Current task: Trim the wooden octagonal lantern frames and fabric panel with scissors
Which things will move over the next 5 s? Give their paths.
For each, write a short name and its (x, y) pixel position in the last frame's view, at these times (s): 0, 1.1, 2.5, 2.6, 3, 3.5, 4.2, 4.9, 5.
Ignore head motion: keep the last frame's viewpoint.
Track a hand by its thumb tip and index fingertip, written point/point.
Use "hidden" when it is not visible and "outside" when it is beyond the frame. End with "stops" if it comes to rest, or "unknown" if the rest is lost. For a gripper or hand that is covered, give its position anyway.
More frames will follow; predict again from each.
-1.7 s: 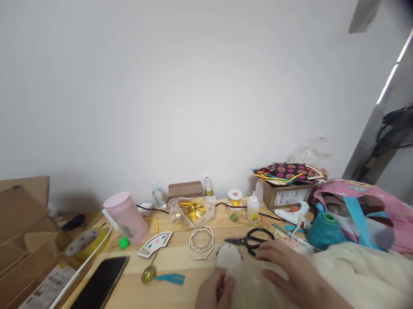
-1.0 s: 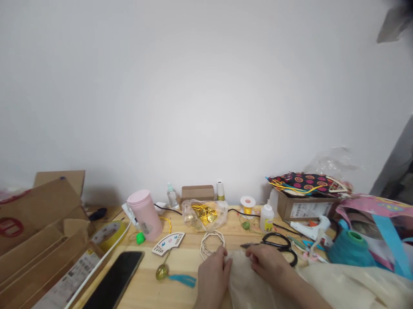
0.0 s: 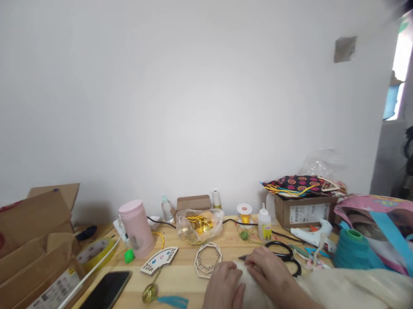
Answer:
cream sheer fabric: (313, 288) (302, 296) (314, 303) (318, 302) (319, 302) (324, 302) (325, 301) stops
fabric-covered octagonal wooden frame: hidden (244, 291) (240, 291) (241, 292) (244, 287) (245, 285) (247, 282) (250, 278) (250, 278)
left hand: (239, 282)/(242, 273) outside/(242, 268) (231, 263)/(231, 265) (229, 260)/(227, 267) (229, 263)/(226, 266) (230, 266)/(226, 270) (234, 271)/(231, 270) (238, 278)/(230, 281) (236, 274)/(229, 279)
right hand: (252, 263)/(248, 267) (252, 284)/(241, 265) (247, 269)/(247, 263) (246, 273)/(252, 276) (249, 264)/(257, 270) (251, 264)/(257, 268) (253, 259)/(261, 269) (255, 260)/(268, 269) (255, 260)/(268, 268)

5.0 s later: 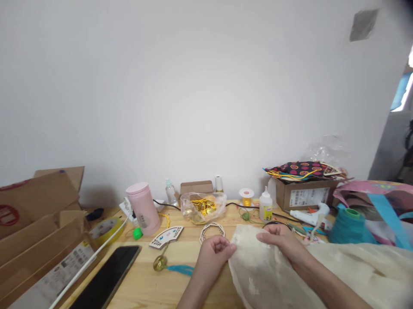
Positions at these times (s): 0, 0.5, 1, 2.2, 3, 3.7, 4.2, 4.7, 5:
cream sheer fabric: (323, 266) (323, 266) (322, 266) (326, 268) (316, 281) (346, 268) (349, 271) stops
left hand: (238, 246)/(231, 251) (237, 244)/(238, 243) (235, 241)/(235, 244) (234, 239)/(238, 243) (234, 243)/(233, 236) (257, 256)/(264, 264) (272, 259)/(275, 258) (264, 261)/(273, 263) (262, 257)/(269, 256)
right hand: (257, 234)/(268, 242) (255, 236)/(267, 244) (257, 224)/(258, 230) (275, 210)/(261, 233) (270, 248)/(265, 241) (280, 250)/(281, 259) (281, 246)/(283, 253) (281, 251)/(285, 260) (286, 263)/(284, 272)

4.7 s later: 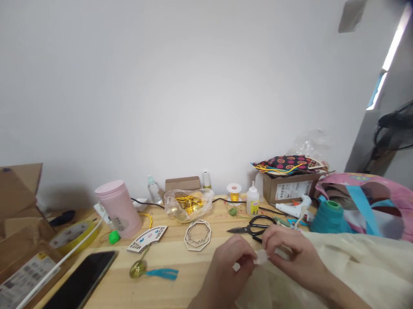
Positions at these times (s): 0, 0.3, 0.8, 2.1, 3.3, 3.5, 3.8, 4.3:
cream sheer fabric: (332, 268) (334, 267) (331, 268) (348, 274) (374, 285) (369, 286) (360, 279) (359, 276)
left hand: (249, 260)/(257, 262) (247, 256)/(254, 255) (256, 251)/(252, 249) (268, 261)/(254, 234) (270, 264)/(268, 262) (272, 270)/(268, 267) (268, 267)/(258, 262) (249, 254)/(251, 260)
right hand: (266, 250)/(270, 259) (270, 261)/(268, 271) (258, 254)/(260, 255) (267, 253)/(269, 259) (296, 283)/(289, 282) (283, 273)/(274, 268) (293, 263)/(288, 264) (273, 255)/(279, 255)

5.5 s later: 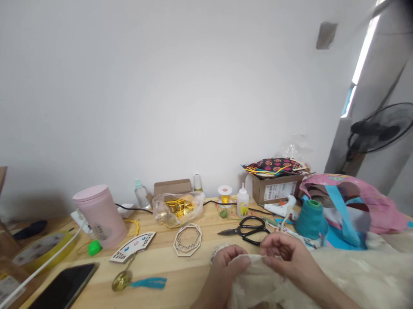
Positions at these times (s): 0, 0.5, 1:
left hand: (252, 257)/(248, 262) (255, 258)/(256, 262) (259, 262)/(256, 264)

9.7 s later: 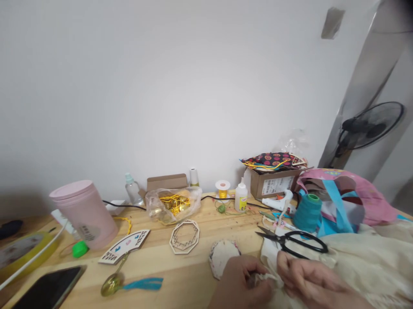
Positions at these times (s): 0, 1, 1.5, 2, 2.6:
cream sheer fabric: (348, 270) (320, 292) (368, 277) (370, 271) (309, 274)
left hand: (266, 281)/(268, 276) (271, 292)/(276, 299) (282, 301)/outside (263, 266)/(257, 280) (247, 254)/(251, 244)
right hand: (306, 283)/(306, 296) (342, 246)/(351, 273) (275, 266)/(299, 287) (291, 285)/(290, 273) (290, 231)/(296, 252)

